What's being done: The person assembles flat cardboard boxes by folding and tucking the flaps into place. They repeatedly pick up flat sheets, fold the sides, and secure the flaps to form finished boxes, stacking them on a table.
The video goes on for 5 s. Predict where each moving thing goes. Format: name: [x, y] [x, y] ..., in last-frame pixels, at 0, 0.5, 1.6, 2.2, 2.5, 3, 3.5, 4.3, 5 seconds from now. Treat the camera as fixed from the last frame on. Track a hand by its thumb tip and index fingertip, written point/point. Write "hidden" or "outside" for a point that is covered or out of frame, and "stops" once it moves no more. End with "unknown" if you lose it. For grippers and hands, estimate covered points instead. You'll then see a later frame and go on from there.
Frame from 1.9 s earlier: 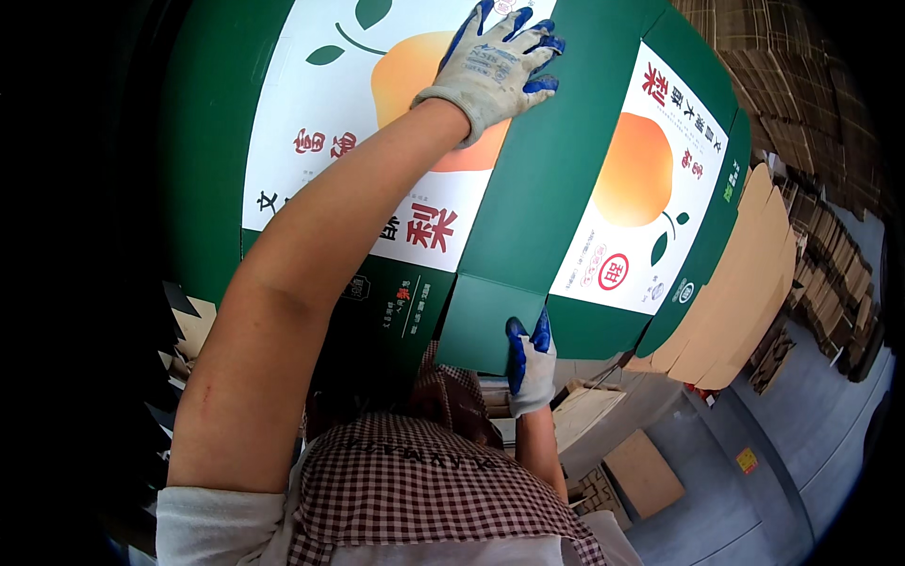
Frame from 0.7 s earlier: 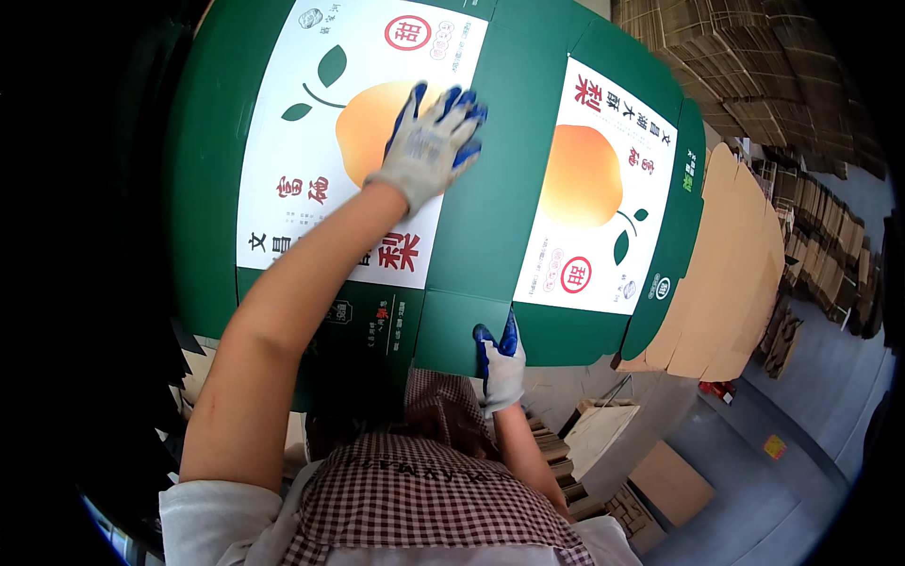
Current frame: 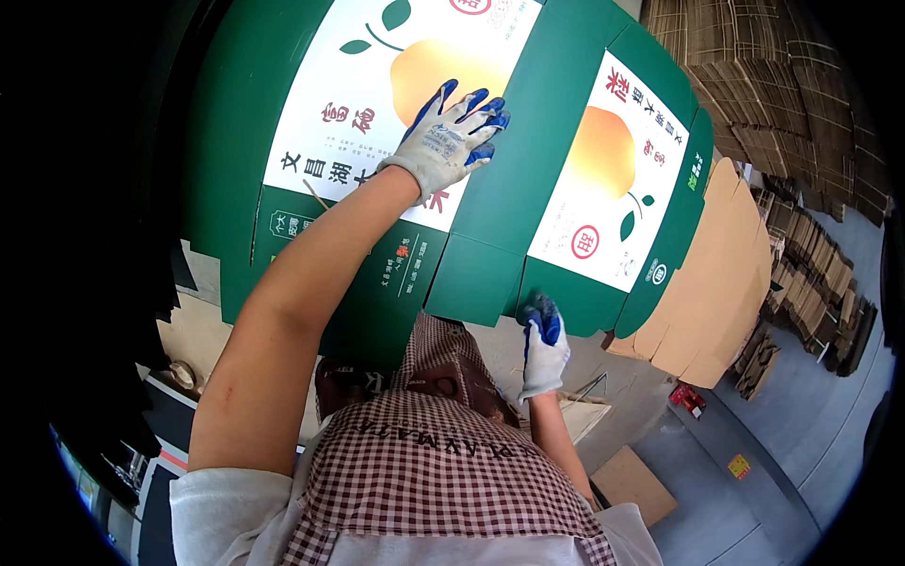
green pear-print flat carton: [488, 156] [509, 137] [499, 136] [484, 152] [483, 156] [477, 156] [479, 145] [480, 139] [492, 106]
left hand: [485, 157]/[496, 123] [474, 185]/[479, 138] [457, 155]/[464, 112] [237, 294]/[220, 295] [261, 328]/[270, 309] [253, 338]/[258, 315] [277, 325]/[281, 313] [313, 323]/[309, 313] [276, 447]/[205, 473]
right hand: [530, 317]/[544, 294] [497, 148]/[515, 115] [462, 188]/[476, 150] [493, 309]/[487, 307] [499, 313]/[493, 311] [497, 311]/[495, 314] [476, 297]/[478, 303] [468, 293]/[463, 296] [477, 270]/[480, 277]

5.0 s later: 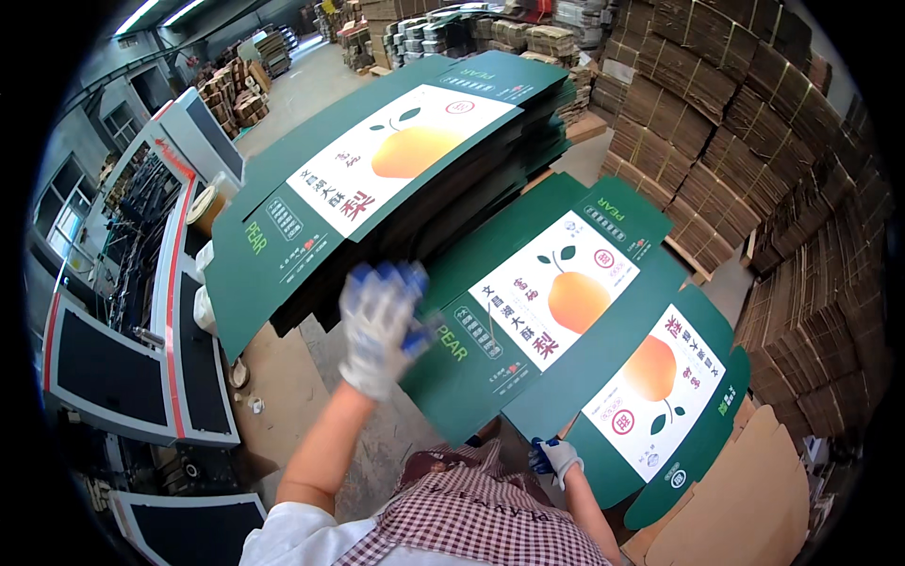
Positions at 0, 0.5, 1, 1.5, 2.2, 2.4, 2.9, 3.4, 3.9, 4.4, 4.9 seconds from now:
green pear-print flat carton: [594, 340] [650, 394] stops
green carton sheet with PEAR lettering: [396, 156] [457, 214] [545, 317] [545, 291] [545, 277] [540, 277] [542, 275] [542, 272] [542, 279] [536, 295] [536, 295]
green carton sheet with rounded flaps: [742, 502] [742, 502] [742, 502] [742, 502] [726, 510] [717, 512] [708, 515] [707, 509] [720, 526] [778, 463] [650, 417]
left hand: [424, 321]/[406, 284] [446, 353]/[442, 322] [517, 443]/[530, 399] [506, 389]/[507, 359] [503, 376]/[507, 340] [498, 373]/[502, 337] [503, 371]/[505, 336] [500, 369]/[505, 333] [498, 374]/[506, 339] [592, 381]/[598, 387] [521, 428]/[534, 414]
right hand: [535, 443]/[534, 452] [532, 402]/[533, 380] [546, 382]/[560, 367] [636, 526]/[636, 528] outside [641, 564]/outside outside outside outside [735, 564]/[763, 548] [567, 500]/[585, 480]

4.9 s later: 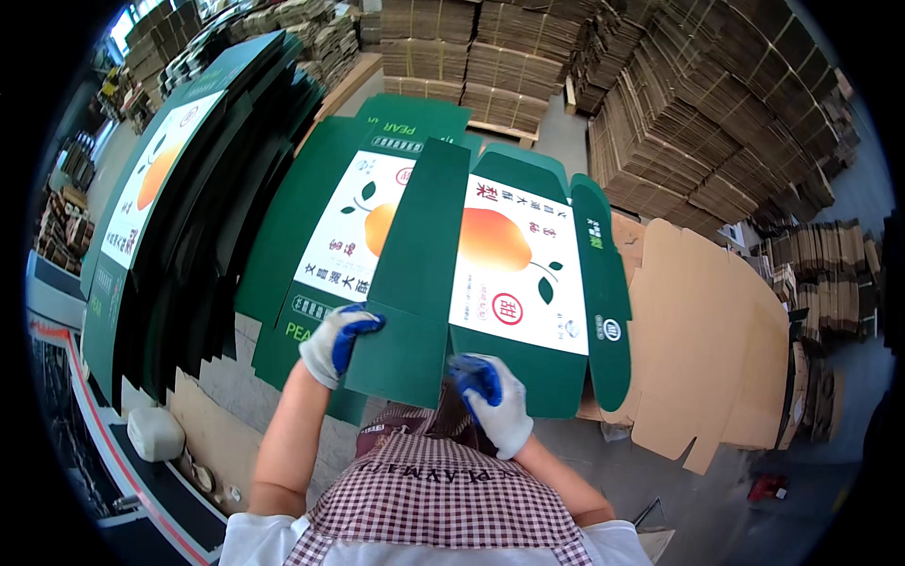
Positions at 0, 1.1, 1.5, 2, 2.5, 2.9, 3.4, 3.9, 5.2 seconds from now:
green carton sheet with PEAR lettering: [346, 226] [372, 245] [370, 238] [372, 244] [373, 248] [373, 248] [371, 249] [375, 254] [370, 270]
green carton sheet with rounded flaps: [495, 269] [524, 263] [519, 265] [519, 266] [517, 274] [522, 272] [520, 271] [521, 266] [516, 274]
left hand: [375, 345]/[378, 325] [289, 375]/[263, 353] [325, 320]/[315, 290] [436, 209]/[439, 185] [443, 216]/[445, 193] [444, 218]/[446, 195] [444, 217]/[449, 193] [448, 214]/[453, 195] [472, 209]/[476, 190]
right hand: [459, 391]/[465, 362] [503, 379]/[494, 377] [482, 370]/[480, 367] [462, 391]/[460, 390] [448, 401]/[449, 399] [448, 404]/[450, 401] [448, 402]/[451, 401] [450, 396]/[451, 395] [452, 399]/[470, 386]

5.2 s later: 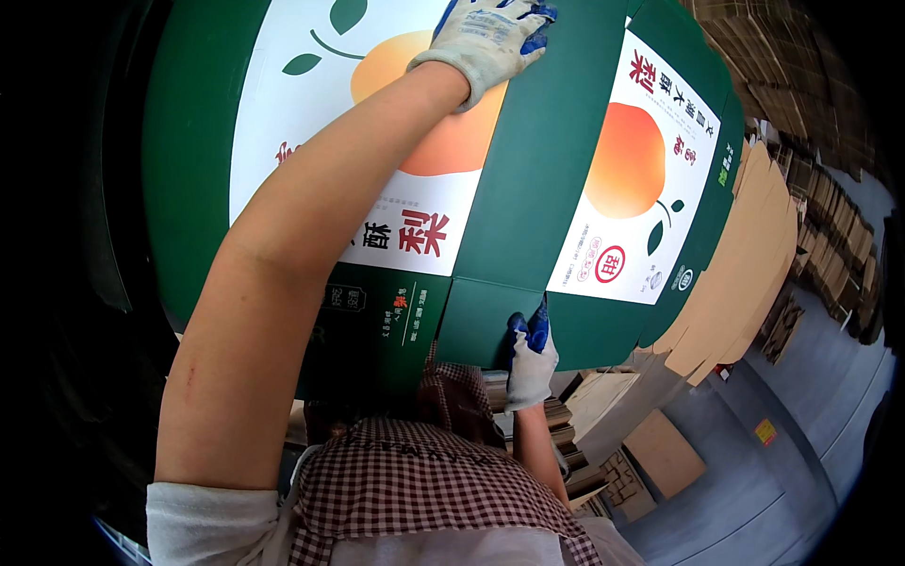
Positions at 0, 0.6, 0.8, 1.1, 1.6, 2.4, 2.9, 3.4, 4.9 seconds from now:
green carton sheet with PEAR lettering: [353, 120] [357, 98] [356, 97] [350, 100] [371, 143] [371, 143] hidden hidden hidden
green carton sheet with PEAR lettering: hidden hidden hidden hidden hidden hidden [389, 201] [355, 124] [395, 230]
green carton sheet with rounded flaps: [742, 262] [742, 262] [742, 262] [742, 262] [742, 262] [742, 262] [742, 262] [742, 262] [812, 219]
left hand: [578, 60]/[582, 24] [504, 113]/[514, 77] [457, 262]/[464, 223] [438, 340]/[442, 303] [198, 456]/[129, 509] [262, 495]/[205, 484] [482, 358]/[455, 310] [418, 291]/[390, 244] [566, 328]/[577, 253]
right hand: [519, 331]/[535, 307] [503, 319]/[525, 294] [502, 311]/[525, 288] [507, 303]/[526, 281] [495, 274]/[507, 250] [457, 333]/[429, 282] [480, 188]/[479, 166] [619, 302]/[616, 280] [764, 375]/[776, 342]

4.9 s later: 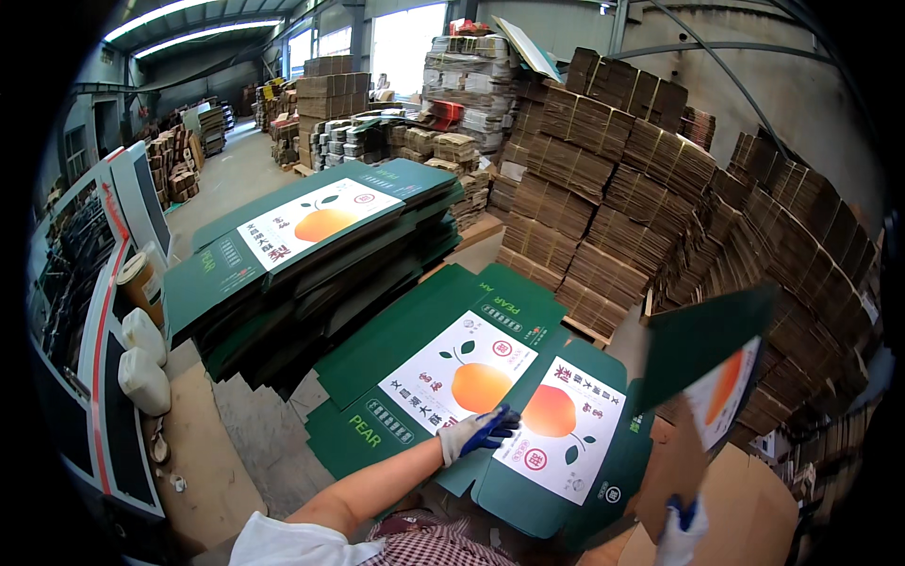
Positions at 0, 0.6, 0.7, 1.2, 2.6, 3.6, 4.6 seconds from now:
green carton sheet with PEAR lettering: [450, 375] [450, 375] [450, 375] [450, 375] [474, 370] stops
green carton sheet with rounded flaps: [700, 403] [577, 442] [579, 448] [589, 444] [589, 466] stops
left hand: [499, 414]/[515, 422] [476, 494]/[489, 480] [479, 506]/[489, 487] [482, 538]/[490, 513] [529, 385]/[533, 365] [531, 395]/[536, 377] [532, 395]/[537, 378]
right hand: [693, 493]/[698, 477] [546, 524]/[546, 512] [536, 537]/[535, 525] [504, 541]/[524, 518] [479, 556]/[495, 546] [487, 548]/[496, 547] [489, 545]/[498, 545]

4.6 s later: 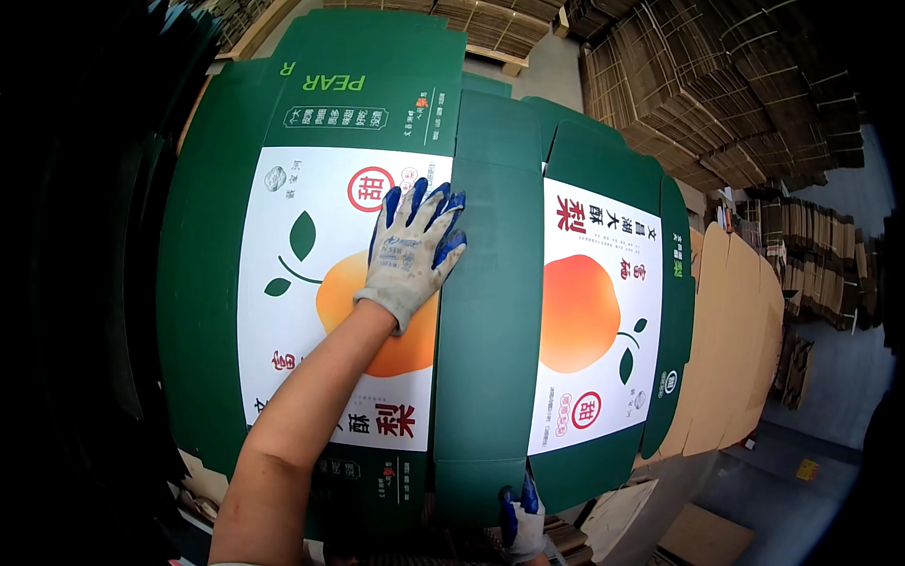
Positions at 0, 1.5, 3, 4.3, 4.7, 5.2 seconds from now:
green carton sheet with PEAR lettering: [337, 290] [342, 312] [322, 284] [309, 384] stops
left hand: [456, 247]/[450, 204] [506, 236]/[504, 197] [465, 344]/[450, 297] unknown
right hand: [506, 492]/[512, 471] [508, 481]/[518, 458] [486, 465]/[495, 442] [502, 460]/[495, 445] [511, 436]/[497, 432] [475, 431]/[461, 413]

